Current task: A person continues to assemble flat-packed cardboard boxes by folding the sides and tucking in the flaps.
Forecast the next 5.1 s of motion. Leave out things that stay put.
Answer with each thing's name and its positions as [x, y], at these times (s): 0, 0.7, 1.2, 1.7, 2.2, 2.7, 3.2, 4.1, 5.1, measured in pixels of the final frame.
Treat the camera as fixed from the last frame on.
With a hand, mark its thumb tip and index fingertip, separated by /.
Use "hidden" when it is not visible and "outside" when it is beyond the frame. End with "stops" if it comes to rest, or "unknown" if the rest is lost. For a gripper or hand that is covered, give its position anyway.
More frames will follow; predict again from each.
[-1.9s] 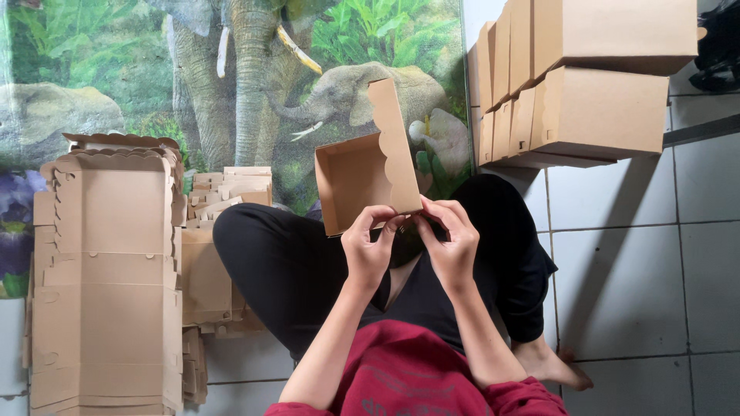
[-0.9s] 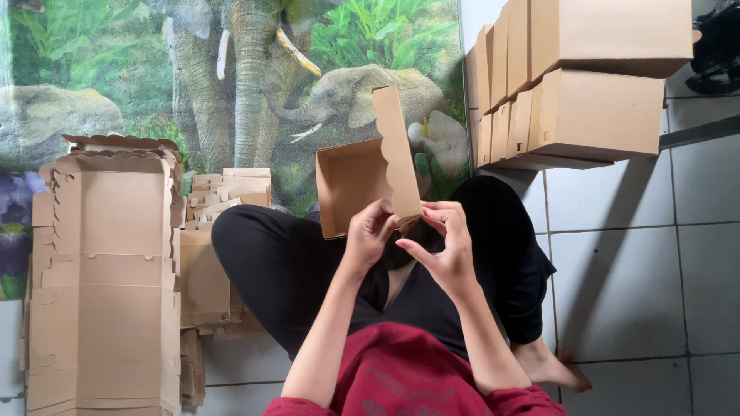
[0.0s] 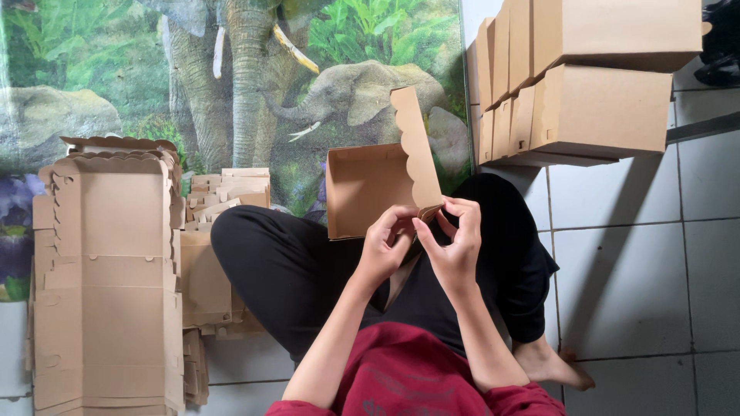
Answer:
assembled brown cardboard box with scalloped lid: [382, 179] [377, 179] [375, 181] [378, 173] [422, 174] [397, 178] [386, 177] [412, 159] [380, 170]
left hand: [416, 225]/[421, 216] [404, 215]/[399, 220] [400, 219]/[389, 224] [386, 213]/[375, 211] [350, 241]/[342, 201] [352, 239]/[351, 194] [346, 243]/[360, 204] [416, 211]/[412, 167] [380, 250]/[337, 183]
right hand: [417, 220]/[446, 207] [420, 226]/[429, 204] [410, 229]/[416, 206] [398, 236]/[415, 190] [435, 225]/[472, 203] [436, 232]/[442, 211] [422, 220]/[434, 193] [428, 231]/[431, 207] [373, 236]/[381, 197]

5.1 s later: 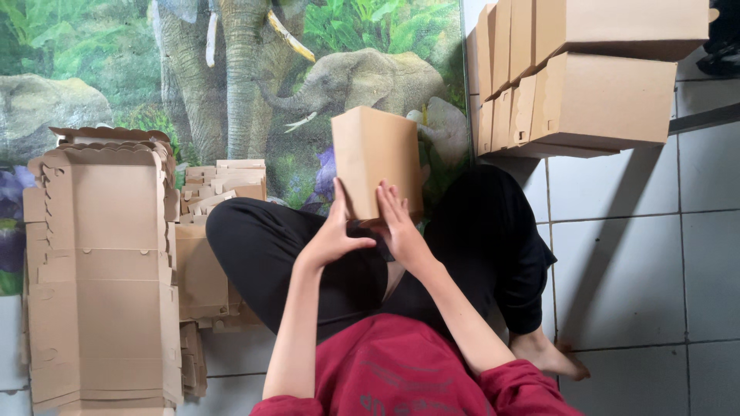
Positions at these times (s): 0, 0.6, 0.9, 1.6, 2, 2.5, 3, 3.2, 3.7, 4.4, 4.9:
assembled brown cardboard box with scalloped lid: [377, 162] [363, 163] [360, 164] [349, 162] [352, 156] [363, 161] [389, 184] [388, 184] [381, 175] [361, 181] [438, 123]
left hand: [377, 243]/[334, 175] [351, 212]/[316, 188] [349, 209]/[317, 191] [337, 200]/[338, 199] [353, 206]/[352, 199] [373, 225]/[351, 199] [369, 215]/[344, 199] [368, 216]/[343, 201] [376, 224]/[348, 207] [386, 204]/[382, 218] [406, 200]/[396, 167]
right hand: [371, 229]/[378, 189] [372, 209]/[364, 186] [405, 204]/[392, 177] [403, 216]/[402, 180] [371, 250]/[363, 206] [398, 222]/[427, 181] [430, 202]/[435, 155] [423, 196]/[418, 159] [355, 252]/[329, 224] [382, 254]/[391, 221] [516, 187]/[577, 146]

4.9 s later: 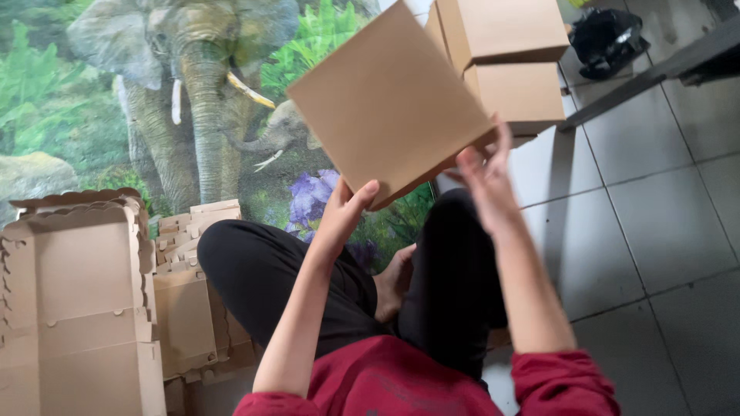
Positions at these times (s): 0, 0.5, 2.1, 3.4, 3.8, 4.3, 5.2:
assembled brown cardboard box with scalloped lid: [391, 106] [538, 103] [481, 11] stops
flat die-cut cardboard box blank: [185, 318] [185, 318] [185, 318] [186, 298] [66, 171] [329, 131] [327, 168]
left hand: [378, 182]/[364, 164] [416, 198]/[380, 139] [238, 322]/[239, 322] [183, 343]/[184, 325] [102, 232]/[105, 218] [267, 179]/[253, 166] [320, 230]/[305, 217]
right hand: [462, 152]/[499, 117] [616, 121]/[594, 99] [492, 110]/[485, 110] [405, 171]/[396, 164] [414, 166]/[406, 159] [402, 153]/[391, 153] [370, 177]/[374, 178]

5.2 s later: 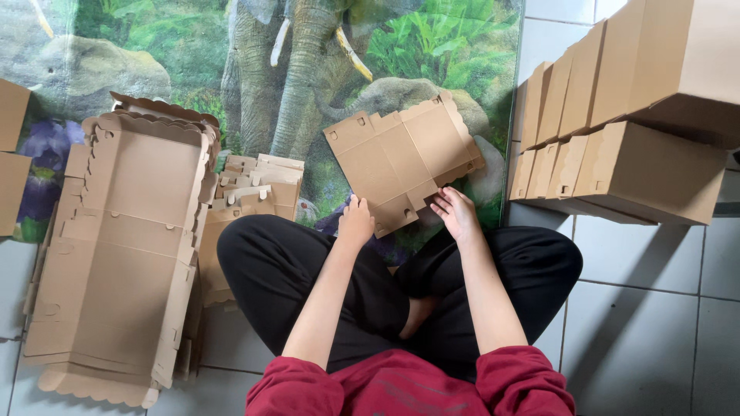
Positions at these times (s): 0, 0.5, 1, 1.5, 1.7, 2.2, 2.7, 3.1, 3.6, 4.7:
flat die-cut cardboard box blank: [402, 159] [401, 160] [402, 159] [400, 160] [398, 160] [463, 129] [412, 158] [413, 156] [420, 155] [411, 152]
left hand: [373, 219]/[362, 200] [379, 222]/[373, 201] [384, 225]/[382, 200] [384, 226]/[382, 200] [384, 225]/[382, 199] [380, 217]/[384, 203] [370, 218]/[371, 216] [375, 197]/[371, 202] [349, 173]/[344, 172] [379, 174]/[381, 162]
right hand: [444, 187]/[447, 188] [425, 189]/[429, 184] [425, 189]/[432, 181] [420, 193]/[425, 188] [425, 192]/[428, 186] [440, 195]/[431, 193] [433, 211]/[419, 189] [429, 211]/[436, 185] [461, 200]/[489, 183] [445, 200]/[428, 190]

